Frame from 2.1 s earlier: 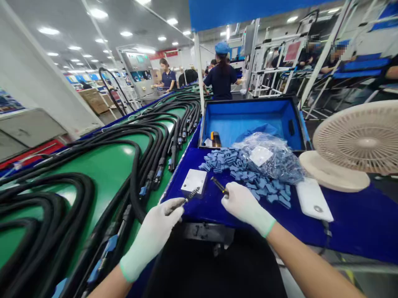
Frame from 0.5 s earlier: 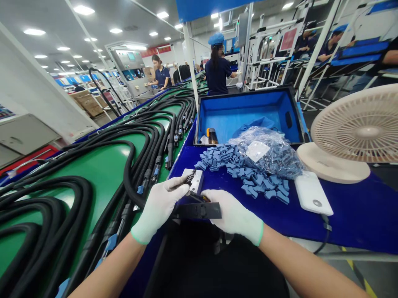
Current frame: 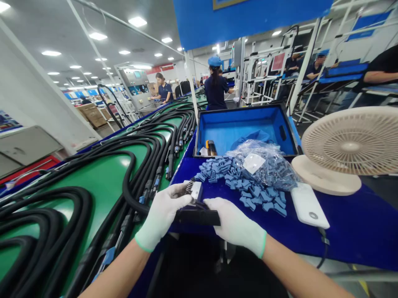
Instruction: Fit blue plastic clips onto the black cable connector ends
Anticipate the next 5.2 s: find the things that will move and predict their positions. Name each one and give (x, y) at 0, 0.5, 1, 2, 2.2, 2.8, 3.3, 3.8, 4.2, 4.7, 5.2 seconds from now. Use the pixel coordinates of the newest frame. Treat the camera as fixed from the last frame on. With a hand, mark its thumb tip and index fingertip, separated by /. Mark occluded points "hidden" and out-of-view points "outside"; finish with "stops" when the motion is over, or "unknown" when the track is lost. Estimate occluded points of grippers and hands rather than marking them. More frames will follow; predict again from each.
yellow-handled cutting pliers: (202, 204) (219, 206) stops
black hose cable with connector: (196, 217) (202, 214) (205, 214) (163, 172) (155, 165) (167, 166) (164, 166) (134, 178) outside stops
blue plastic clip: hidden hidden hidden hidden hidden (233, 187) (174, 184) (148, 196) (105, 252) outside outside
left hand: (191, 193)/(191, 183) (192, 213)/(199, 205) (195, 221)/(207, 216) unknown
right hand: (214, 219)/(206, 213) (203, 226)/(200, 210) (202, 233)/(198, 200) (251, 208)/(248, 206) (250, 208)/(246, 207) (234, 191)/(231, 187) (177, 189)/(183, 190) (172, 193)/(176, 192) (176, 195)/(175, 194) (176, 199)/(175, 195) (173, 200)/(173, 199)

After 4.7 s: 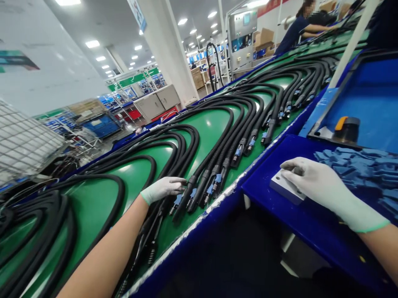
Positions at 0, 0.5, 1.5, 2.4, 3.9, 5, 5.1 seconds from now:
black hose cable with connector: (158, 218) (159, 200) (319, 237) (335, 237) (280, 125) (276, 128) (256, 129)
blue plastic clip: hidden hidden hidden hidden hidden (277, 154) (263, 154)
left hand: (182, 185)/(184, 179) (170, 183)/(171, 181) (304, 220)/(318, 223) (331, 239)/(361, 249) (324, 126)/(316, 124) (310, 130)/(303, 133) (278, 129)/(273, 135)
right hand: (286, 173)/(283, 168) (289, 174)/(285, 171) (367, 281)/(333, 214) (358, 268)/(350, 212) (362, 186)/(353, 178) (292, 159)/(300, 167) (289, 161)/(294, 167)

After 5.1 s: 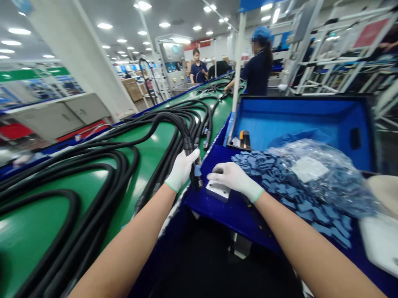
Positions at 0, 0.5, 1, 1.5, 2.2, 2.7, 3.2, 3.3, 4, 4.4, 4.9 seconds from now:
black hose cable with connector: (189, 149) (124, 223) stops
blue plastic clip: (197, 171) (104, 242) stops
right hand: (210, 177)/(215, 179) (206, 187)/(209, 183) (132, 253)/(139, 254) outside/(104, 297) outside outside outside outside outside outside outside

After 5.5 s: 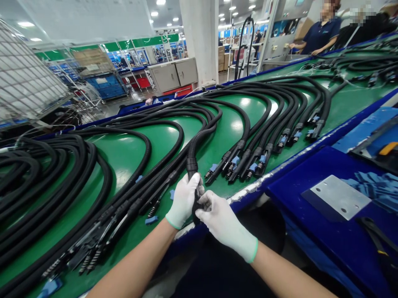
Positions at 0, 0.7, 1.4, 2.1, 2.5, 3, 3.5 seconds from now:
black hose cable with connector: (195, 192) (171, 153) (280, 128) (349, 140) (355, 142) (353, 141) (214, 158)
blue plastic clip: (172, 194) (232, 204) (319, 218) (382, 214) (357, 173) (344, 169) (213, 162)
left hand: (199, 174)/(201, 180) (182, 148)/(174, 154) (314, 124)/(298, 129) outside/(375, 146) (395, 152)/(381, 148) (396, 151)/(378, 149) (229, 150)/(226, 147)
right hand: (200, 213)/(201, 208) (172, 198)/(172, 197) (325, 226)/(308, 205) (397, 222)/(390, 227) (366, 179)/(369, 186) (348, 174)/(353, 184) (346, 179)/(337, 179)

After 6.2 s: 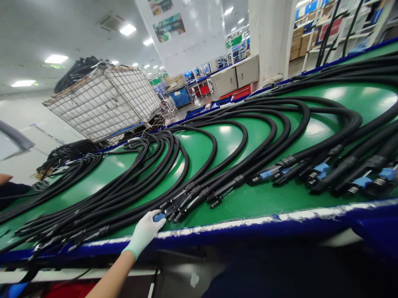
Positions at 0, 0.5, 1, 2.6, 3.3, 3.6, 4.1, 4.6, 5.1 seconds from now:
black hose cable with connector: (229, 188) (229, 188) hidden (241, 181) outside outside outside outside outside
blue plastic clip: (159, 217) (148, 207) outside hidden hidden hidden hidden hidden hidden
left hand: (163, 217)/(161, 211) (155, 205)/(152, 201) outside (254, 186)/(250, 179) outside outside outside outside outside

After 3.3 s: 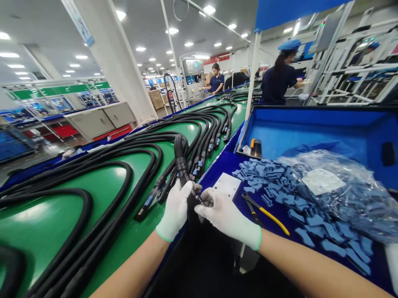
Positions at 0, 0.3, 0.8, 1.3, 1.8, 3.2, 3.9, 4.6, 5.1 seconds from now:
black hose cable with connector: (185, 182) (188, 185) (190, 187) (191, 184) (194, 179) (186, 177) (201, 197) (202, 202) (202, 198)
left hand: (192, 181)/(194, 185) (194, 182)/(196, 186) (195, 178)/(196, 181) (197, 176)/(197, 182) (203, 175)/(202, 180) (189, 160)/(191, 163) (207, 187)/(210, 195) (208, 198)/(214, 202) (202, 191)/(210, 196)
right hand: (199, 209)/(202, 205) (202, 208)/(201, 206) (201, 209)/(201, 203) (201, 208)/(201, 203) (204, 205)/(203, 201) (203, 208)/(202, 201) (210, 198)/(216, 205) (206, 199)/(210, 204) (208, 205)/(216, 215)

